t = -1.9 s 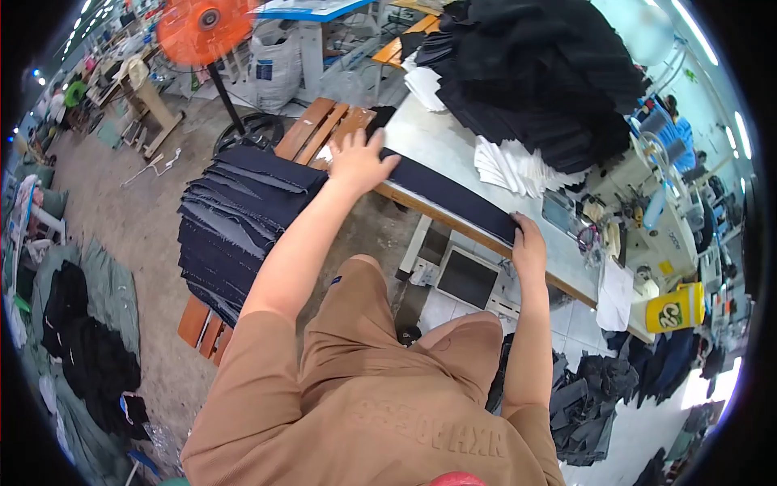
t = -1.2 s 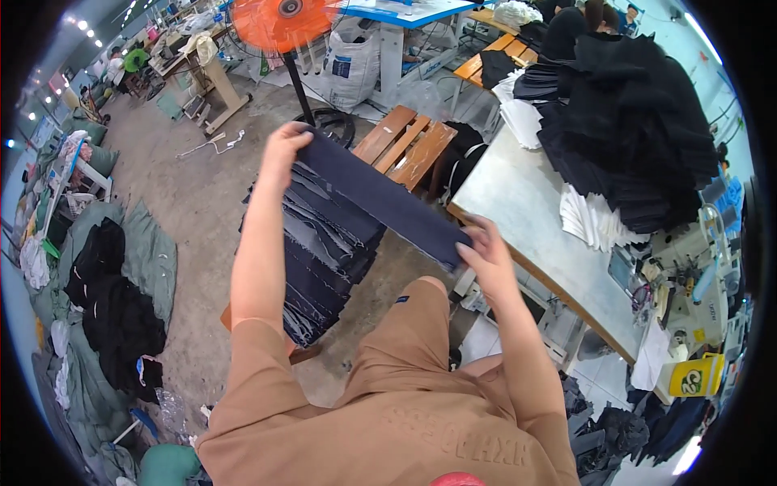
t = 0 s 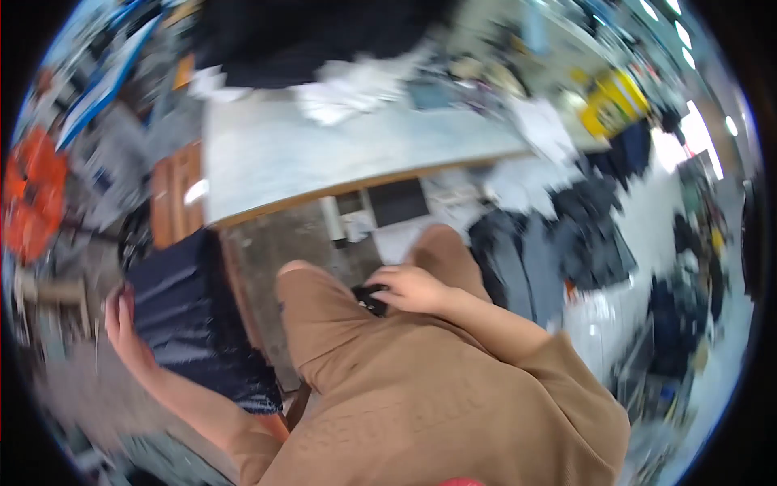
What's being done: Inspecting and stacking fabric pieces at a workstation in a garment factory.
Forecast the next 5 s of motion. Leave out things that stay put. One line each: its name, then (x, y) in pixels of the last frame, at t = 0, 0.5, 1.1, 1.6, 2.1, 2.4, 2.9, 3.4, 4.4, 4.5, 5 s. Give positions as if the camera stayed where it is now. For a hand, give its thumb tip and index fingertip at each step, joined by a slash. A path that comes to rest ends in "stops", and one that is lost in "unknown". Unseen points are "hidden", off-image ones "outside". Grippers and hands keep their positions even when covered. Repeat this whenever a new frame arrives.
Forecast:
dark navy denim strip with grey reverse: hidden hidden (525, 270) (477, 324) (440, 302) (428, 305) (436, 298) (441, 315) (426, 310) (424, 310) (430, 303)
left hand: (121, 300)/(121, 286) (264, 293)/(270, 274) (282, 313)/(290, 292) (453, 331)/(466, 285) (403, 292)/(415, 284) (409, 287)/(413, 281) (406, 304)/(405, 282) (436, 329)/(428, 312) (423, 295)/(421, 284) (421, 294)/(418, 283) (421, 284)/(408, 271)
right hand: (379, 298)/(372, 285) (503, 249)/(516, 241) (534, 243)/(533, 235) (517, 335)/(493, 345) (496, 281)/(459, 273) (453, 301)/(425, 272) (450, 302)/(438, 283) (442, 301)/(440, 297) (444, 352)/(429, 345) (443, 353)/(431, 345) (453, 347)/(441, 332)

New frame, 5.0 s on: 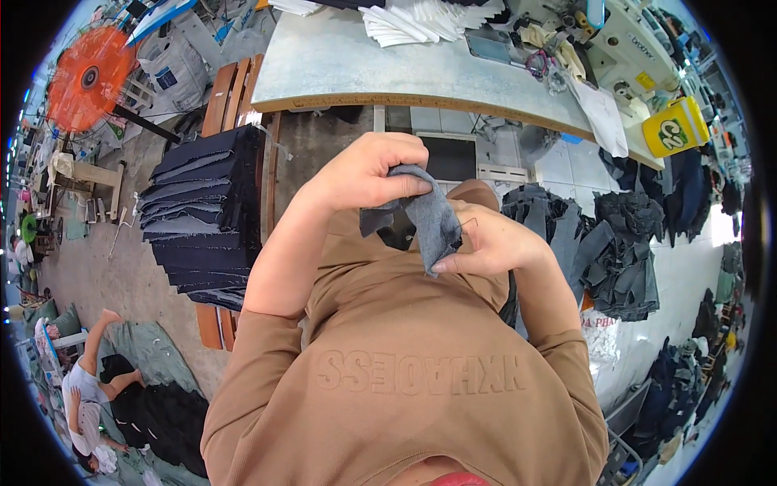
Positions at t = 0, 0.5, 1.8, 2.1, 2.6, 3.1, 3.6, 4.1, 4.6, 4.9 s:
dark navy denim strip with grey reverse: (429, 215) (494, 179) (491, 193) (491, 197) (485, 218) (473, 216) (474, 210) (476, 228) (471, 216) (472, 228)
left hand: (424, 192)/(415, 175) (495, 228)/(479, 224) (480, 178)/(470, 171) (483, 181)/(468, 173) (476, 193)/(465, 192) (458, 195)/(446, 190) (462, 186)/(452, 184) (449, 197)/(440, 190) (441, 189)/(440, 171) (448, 198)/(437, 193)
right hand: (440, 272)/(433, 252) (517, 137)/(523, 118) (487, 169)/(498, 146) (482, 177)/(499, 156) (475, 198)/(490, 172) (471, 197)/(471, 171) (468, 184)/(475, 164) (470, 201)/(472, 188) (466, 188)/(468, 181) (471, 188)/(469, 192)

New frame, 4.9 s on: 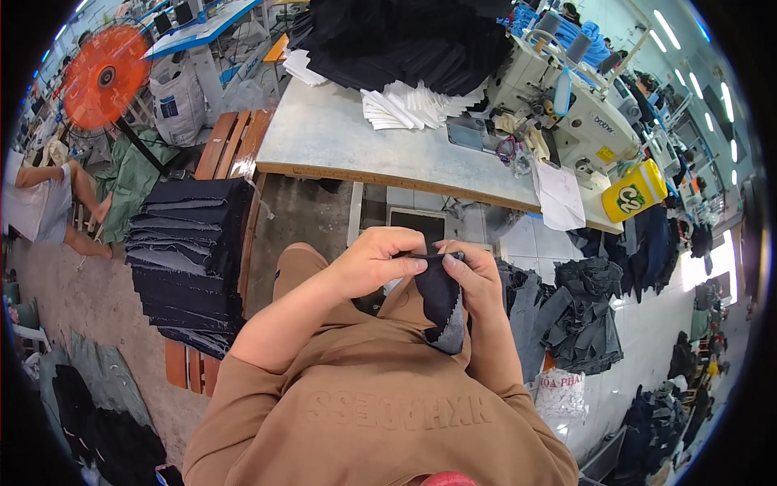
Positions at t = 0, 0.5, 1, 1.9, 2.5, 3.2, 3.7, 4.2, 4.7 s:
dark navy denim strip with grey reverse: (439, 293) (433, 279) (449, 269) (441, 284) (423, 261) (407, 262) (462, 242) (465, 257) (458, 261)
left hand: (420, 267)/(412, 263) (420, 254)/(414, 252) (435, 228)/(438, 220) (423, 288)/(438, 267) (403, 251)/(410, 247) (391, 234)/(393, 227) (454, 291)/(435, 289) (454, 230)/(446, 226) (454, 238)/(446, 235)
right hand: (440, 259)/(438, 263) (440, 250)/(436, 245) (469, 245)/(444, 233) (434, 269)/(431, 264) (435, 295)/(422, 283) (415, 323)/(409, 308) (480, 208)/(488, 197) (469, 221)/(480, 211) (462, 234)/(471, 222)

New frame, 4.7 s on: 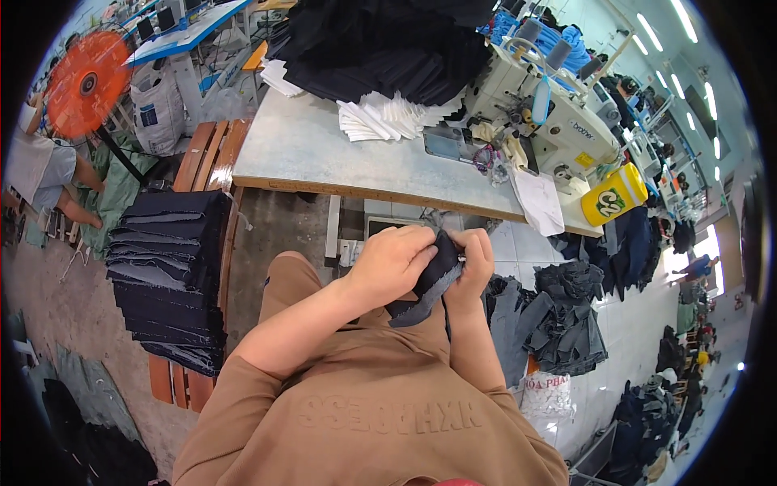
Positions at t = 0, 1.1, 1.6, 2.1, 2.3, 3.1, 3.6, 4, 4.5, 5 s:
dark navy denim strip with grey reverse: (435, 275) (422, 301) (423, 288) (369, 265) (362, 247) (364, 171) (367, 174) (361, 179) (368, 180) (343, 177)
left hand: (430, 251)/(422, 249) (413, 276)/(405, 269) (393, 239)/(411, 237) (335, 191)/(349, 205) (305, 207)/(317, 198) (287, 155)/(296, 137) (364, 164)/(345, 133) (324, 160)/(309, 133) (305, 154)/(302, 128) (284, 162)/(243, 147)
right hand: (438, 247)/(447, 234) (433, 281)/(435, 269) (467, 299)/(418, 274) (434, 279)/(396, 284) (448, 289)/(423, 274) (438, 166)/(447, 171) (379, 179)/(397, 151) (384, 207)/(406, 172) (335, 210)/(353, 166) (417, 189)/(425, 176)

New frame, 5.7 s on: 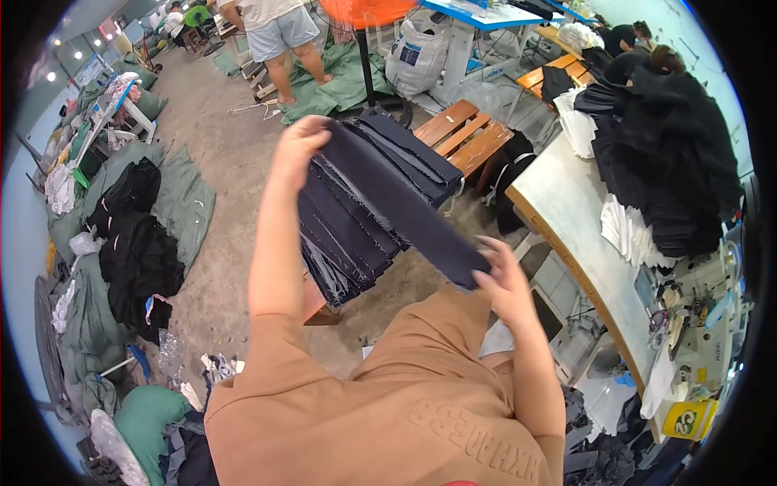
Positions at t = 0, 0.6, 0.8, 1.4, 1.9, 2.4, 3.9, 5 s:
dark navy denim strip with grey reverse: (398, 204) (421, 172) hidden hidden hidden hidden hidden hidden
dark navy denim strip with grey reverse: hidden hidden hidden hidden (549, 453) (574, 414) (547, 397) (566, 383)
left hand: (330, 136)/(334, 123) (296, 157)/(282, 150) (307, 160)/(295, 155) (348, 105)/(336, 89) (493, 153)/(504, 154) (546, 402)/(562, 393) (547, 395)/(564, 379) (568, 365)/(578, 359)
right hand: (477, 281)/(481, 241) (496, 305)/(500, 291) (549, 362)/(553, 354) (559, 433)/(562, 438) (571, 439)/(577, 442) (597, 421)/(586, 415) (571, 393)/(575, 386) (546, 414)/(542, 399)

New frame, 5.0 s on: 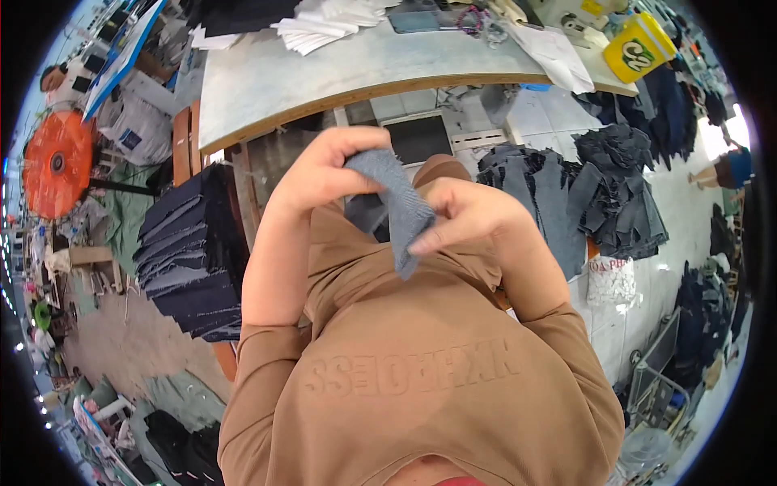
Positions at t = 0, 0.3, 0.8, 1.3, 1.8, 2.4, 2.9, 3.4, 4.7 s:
dark navy denim strip with grey reverse: (402, 204) (388, 206) (411, 145) (450, 165) (445, 179) (445, 187) (443, 191) (442, 187) (439, 199)
left hand: (377, 191)/(388, 168) (371, 183)/(375, 164) (402, 173)/(391, 167) (448, 244)/(460, 222) (423, 152)/(418, 145) (429, 154)/(417, 154) (419, 162)/(413, 160) (417, 168)/(414, 163) (401, 187)/(400, 179)
right hand: (421, 254)/(402, 245) (412, 276)/(402, 257) (455, 152)/(456, 127) (455, 109)/(449, 95) (434, 138)/(443, 118) (437, 155)/(436, 126) (440, 156)/(441, 134) (436, 154)/(438, 133) (435, 170)/(432, 165)

